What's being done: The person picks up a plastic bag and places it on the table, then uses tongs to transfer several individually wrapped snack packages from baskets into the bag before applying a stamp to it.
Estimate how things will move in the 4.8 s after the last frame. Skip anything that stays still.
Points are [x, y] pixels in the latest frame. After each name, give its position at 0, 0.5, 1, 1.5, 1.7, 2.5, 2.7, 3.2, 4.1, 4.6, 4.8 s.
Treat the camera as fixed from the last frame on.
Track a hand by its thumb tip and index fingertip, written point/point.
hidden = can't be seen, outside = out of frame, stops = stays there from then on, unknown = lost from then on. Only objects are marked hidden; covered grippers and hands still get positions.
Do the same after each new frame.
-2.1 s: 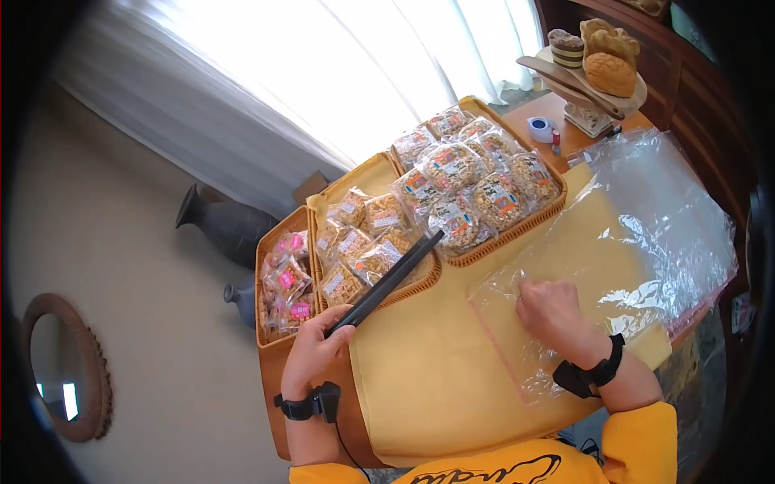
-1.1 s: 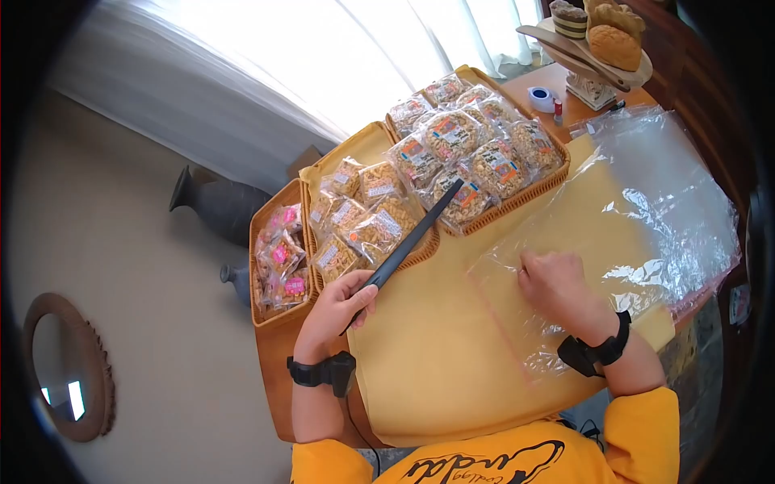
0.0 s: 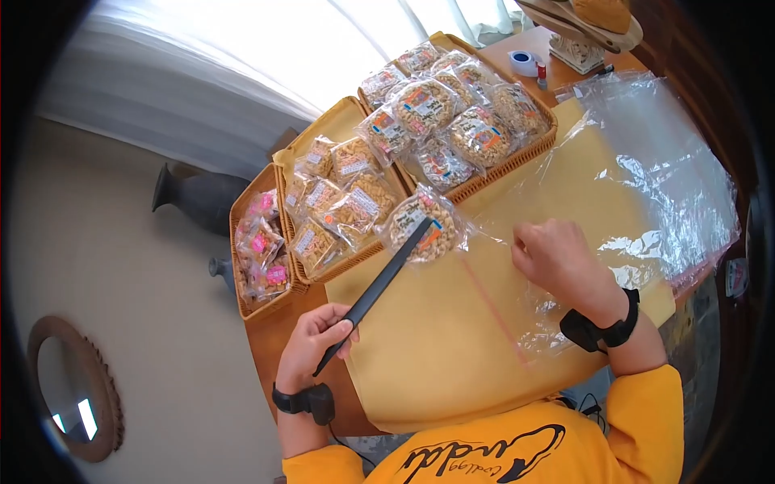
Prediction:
black tongs: [377, 290] [441, 311] [503, 270] [516, 247] [508, 255] [490, 261] [458, 315] [340, 275] [386, 253] [387, 377] [410, 359]
clear plastic bag: [555, 236] [562, 245] [569, 258] [565, 274] [567, 272] [566, 273] [558, 272] [522, 275] [526, 270] [518, 281] [518, 281]
round wrapped snack: [424, 227] [495, 241] [546, 213] [566, 191] [572, 201] [569, 192] [562, 190] stops
round wrapped snack: [482, 136] [482, 136] [482, 136] [482, 136] [482, 136] [482, 136] [482, 136] [482, 136] [444, 173] [437, 334] [465, 310]
left hand: [350, 322]/[355, 321] [414, 341]/[420, 336] [474, 307]/[480, 311] [488, 288]/[490, 282] [474, 300]/[476, 302] [472, 304]/[475, 310] [450, 335]/[455, 331] [320, 316]/[330, 304] [362, 286]/[370, 286] [345, 409]/[353, 401] [376, 385]/[385, 381]
right hand: [519, 244]/[529, 247] [494, 276]/[502, 273] [478, 307]/[486, 299] [475, 318]/[480, 311] [477, 309]/[484, 305] [476, 319]/[484, 313] [480, 307]/[487, 304] [477, 298]/[479, 298] [487, 296]/[488, 289] [479, 294]/[475, 284] [469, 318]/[483, 296]

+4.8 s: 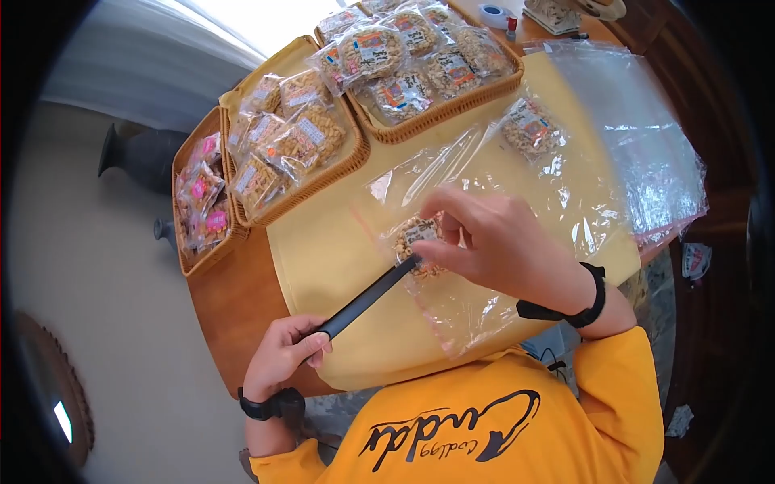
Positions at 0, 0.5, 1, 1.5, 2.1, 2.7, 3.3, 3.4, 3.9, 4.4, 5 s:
black tongs: [360, 304] [374, 297] [458, 239] [481, 230] [484, 236] [474, 221] [271, 192] [329, 151] [417, 86] [285, 260] [390, 298]
round wrapped snack: [420, 246] [443, 235] [538, 199] [554, 187] [553, 190] [545, 169] [555, 181] stops
round wrapped snack: [482, 50] [482, 50] [482, 50] [482, 50] [482, 50] [482, 50] [482, 50] [482, 50] [483, 48] [337, 172] [492, 220]
left hand: [324, 334]/[333, 330] [338, 331]/[347, 325] [415, 258]/[425, 262] [437, 259]/[442, 260] [431, 277]/[437, 278] [442, 253]/[445, 241] [243, 246]/[250, 228] [296, 190]/[304, 184] [402, 98]/[399, 111] [266, 309]/[277, 307] [369, 321]/[378, 313]
right hand: [427, 249]/[443, 223] [443, 279]/[459, 286] [422, 282]/[442, 280] [424, 286]/[438, 280] [416, 290]/[438, 283] [429, 286]/[438, 277] [427, 288]/[446, 283] [428, 286]/[445, 281] [430, 285]/[445, 276] [426, 266]/[448, 265] [419, 268]/[440, 268]

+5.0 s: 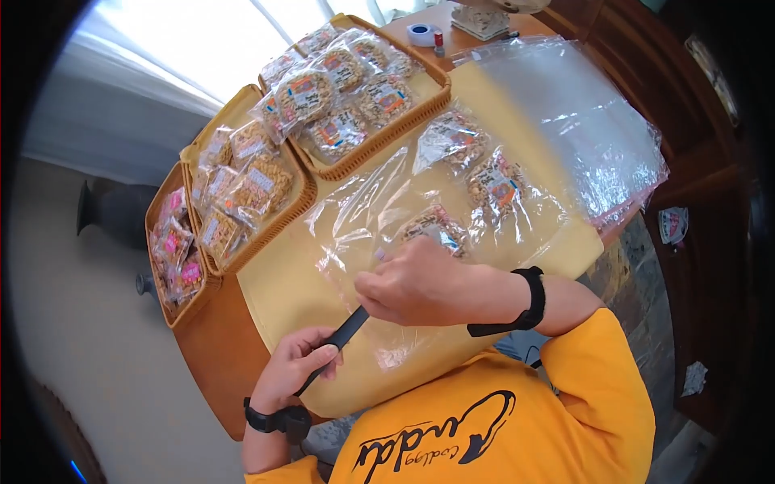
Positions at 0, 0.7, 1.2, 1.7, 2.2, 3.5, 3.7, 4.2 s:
black tongs: [352, 324] [458, 254] [465, 256] [463, 264] [470, 263] [439, 247] [414, 242] [438, 250]
clear plastic bag: [430, 230] [456, 213] [454, 216] [446, 219] [449, 217] [445, 221] [447, 219] [441, 224]
round wrapped snack: [434, 237] [520, 209] [538, 205] [515, 231] [533, 211] [526, 212] stops
left hand: [335, 348]/[344, 340] [391, 303]/[400, 302] [388, 300]/[395, 295] [381, 325]/[384, 330] [399, 319]/[402, 316] [378, 320]/[381, 325] [363, 319]/[371, 322] [390, 305]/[400, 312]

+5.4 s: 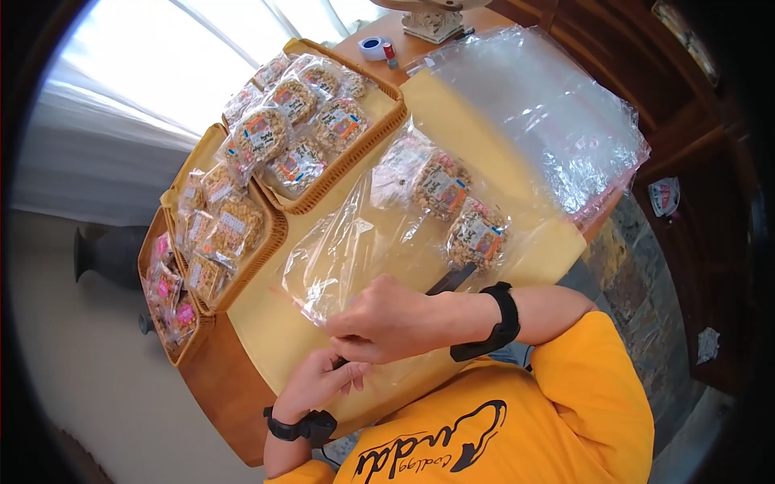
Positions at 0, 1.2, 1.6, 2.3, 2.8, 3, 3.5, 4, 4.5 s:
black tongs: [438, 289] [385, 259] [335, 326] [192, 271] [202, 328] [207, 308] [209, 314] [300, 372] [361, 360]
clear plastic bag: [397, 252] [387, 244] [377, 251] [367, 255] [372, 262] [370, 264] [371, 264] [371, 270] [403, 253]
square wrapped snack: [232, 227] [232, 227] [232, 227] [232, 227] [232, 227] [232, 231] [218, 246] [320, 324] [439, 280]
left hand: [364, 365]/[369, 364] [360, 319]/[363, 304] [327, 351]/[327, 331] [190, 303]/[190, 288] [200, 366]/[199, 347] [202, 342]/[205, 329] [208, 347]/[213, 347] [282, 408]/[287, 403] [355, 369]/[362, 368]
right hand: [340, 338]/[354, 332] [337, 330]/[356, 325] [336, 325]/[354, 322] [343, 325]/[360, 319] [346, 319]/[361, 317] [345, 321]/[361, 317] [343, 318]/[358, 316] [330, 317]/[347, 318] [337, 325]/[355, 325]

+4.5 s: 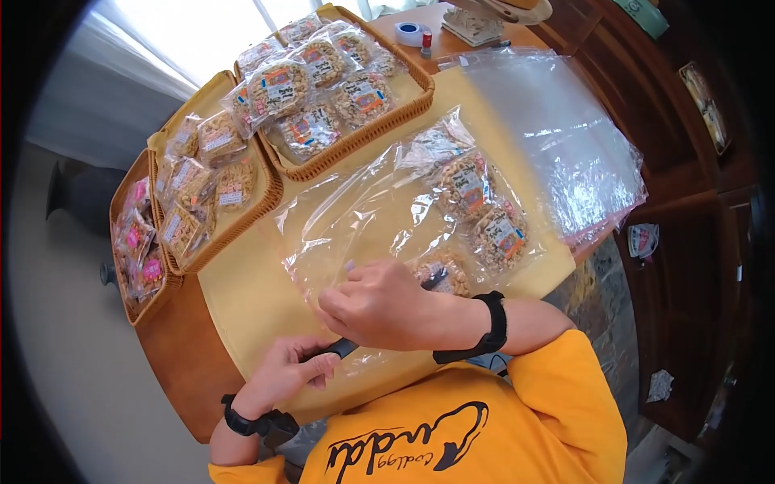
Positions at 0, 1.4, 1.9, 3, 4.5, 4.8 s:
black tongs: [344, 347] [358, 341] [270, 354] [171, 309] [311, 268] [321, 263]
clear plastic bag: [412, 242] [386, 244] [384, 249] [378, 252] [401, 235] [402, 235]
square wrapped snack: [182, 231] [182, 231] [182, 231] [171, 235] [397, 236] [397, 237]
left hand: [338, 356]/[342, 355] [351, 349]/[349, 355] [238, 381]/[243, 370] [169, 335]/[174, 338] [279, 303]/[278, 290] [293, 300]/[292, 287]
right hand: [328, 307]/[349, 310] [341, 294]/[356, 291] [347, 292]/[365, 289] [340, 298]/[355, 297] [336, 311]/[351, 306] [337, 311]/[349, 306]

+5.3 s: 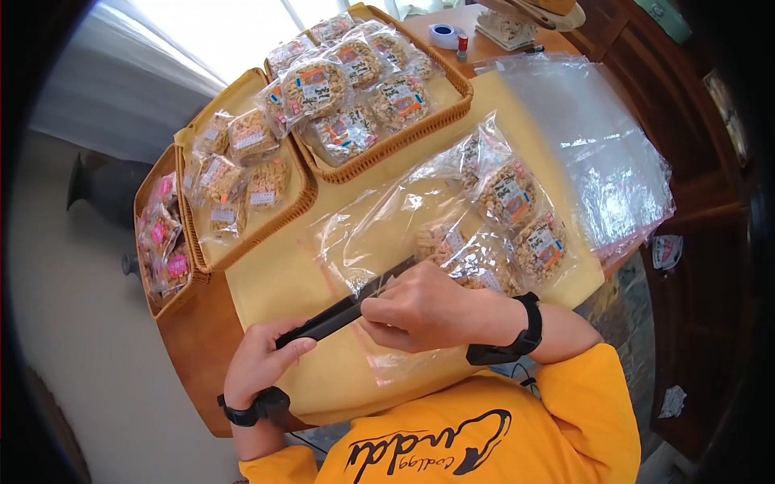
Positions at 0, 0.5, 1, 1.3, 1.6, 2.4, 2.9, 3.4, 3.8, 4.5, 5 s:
black tongs: [340, 315] [345, 331] [188, 284] [205, 285] [209, 271] [252, 345] [295, 336] [266, 338] [287, 335] [310, 327] [354, 303]
clear plastic bag: [441, 248] [430, 247] [419, 259] [419, 259] [421, 257] [423, 255] [418, 262] [416, 261] [419, 259] [428, 250] [435, 244]
square wrapped snack: [219, 178] [219, 178] [219, 178] [219, 178] [220, 179] [269, 272] [350, 299] [339, 266] [340, 260] [351, 236] [385, 206]
left hand: [314, 344]/[313, 330] [342, 346]/[342, 336] [185, 319]/[190, 314] [201, 311]/[206, 309] [206, 289]/[218, 290] [241, 380]/[251, 374] [259, 366]/[266, 357] [241, 374]/[249, 362] [262, 367]/[272, 358] [295, 359]/[309, 360] [344, 335]/[359, 335]

